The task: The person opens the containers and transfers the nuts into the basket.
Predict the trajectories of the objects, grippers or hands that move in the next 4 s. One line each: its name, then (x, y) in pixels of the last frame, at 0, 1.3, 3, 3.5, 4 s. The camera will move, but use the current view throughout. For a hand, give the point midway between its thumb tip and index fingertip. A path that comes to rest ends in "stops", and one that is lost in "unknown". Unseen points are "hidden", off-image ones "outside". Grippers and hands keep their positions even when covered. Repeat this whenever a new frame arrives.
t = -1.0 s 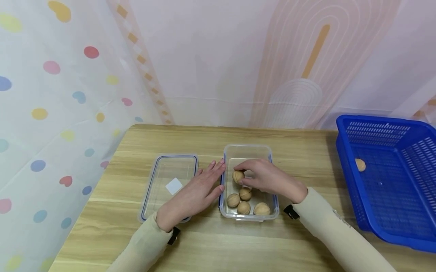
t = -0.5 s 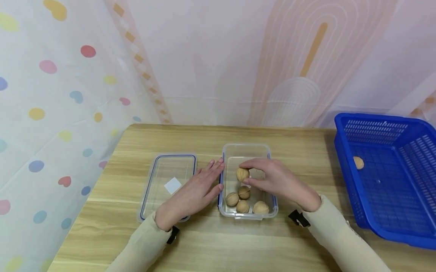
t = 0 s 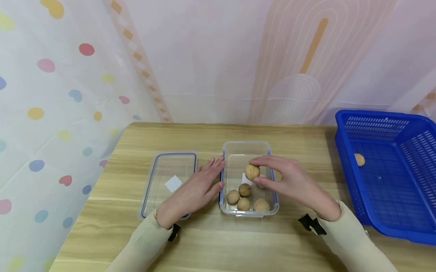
walnut: (252, 172) (325, 169) hidden (397, 137) hidden
right hand: (242, 172) (313, 170) unknown

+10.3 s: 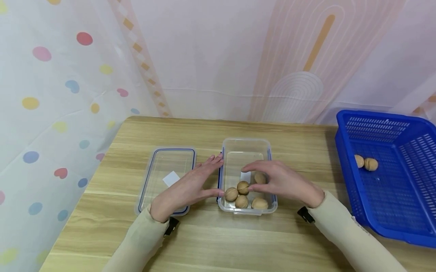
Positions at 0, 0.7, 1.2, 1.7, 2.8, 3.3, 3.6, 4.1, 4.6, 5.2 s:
walnut: (243, 187) (243, 187) (243, 187) (243, 186) (246, 183) (255, 183) (261, 184) (278, 184) (296, 185) (324, 184)
right hand: (235, 180) (232, 184) (232, 187) (231, 186) (237, 181) (245, 182) (253, 182) (268, 184) (286, 184) (318, 184)

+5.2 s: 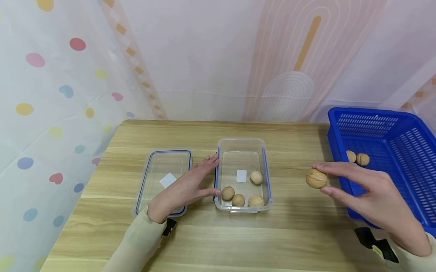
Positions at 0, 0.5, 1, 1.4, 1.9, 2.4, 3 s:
walnut: (316, 178) (349, 175) (370, 174) (383, 169) (397, 146) (388, 134) hidden
right hand: (311, 179) (338, 173) (359, 169) (375, 163) (388, 139) (376, 127) unknown

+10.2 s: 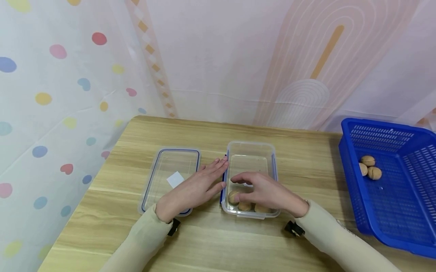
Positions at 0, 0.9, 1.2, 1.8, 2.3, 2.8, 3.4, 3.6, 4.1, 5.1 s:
walnut: (234, 197) (234, 197) (234, 197) (237, 194) (243, 190) (254, 186) (275, 182) (283, 181) (306, 179) (364, 173)
right hand: (222, 187) (222, 193) (222, 194) (225, 191) (232, 187) (244, 184) (264, 181) (273, 179) (296, 176) (355, 168)

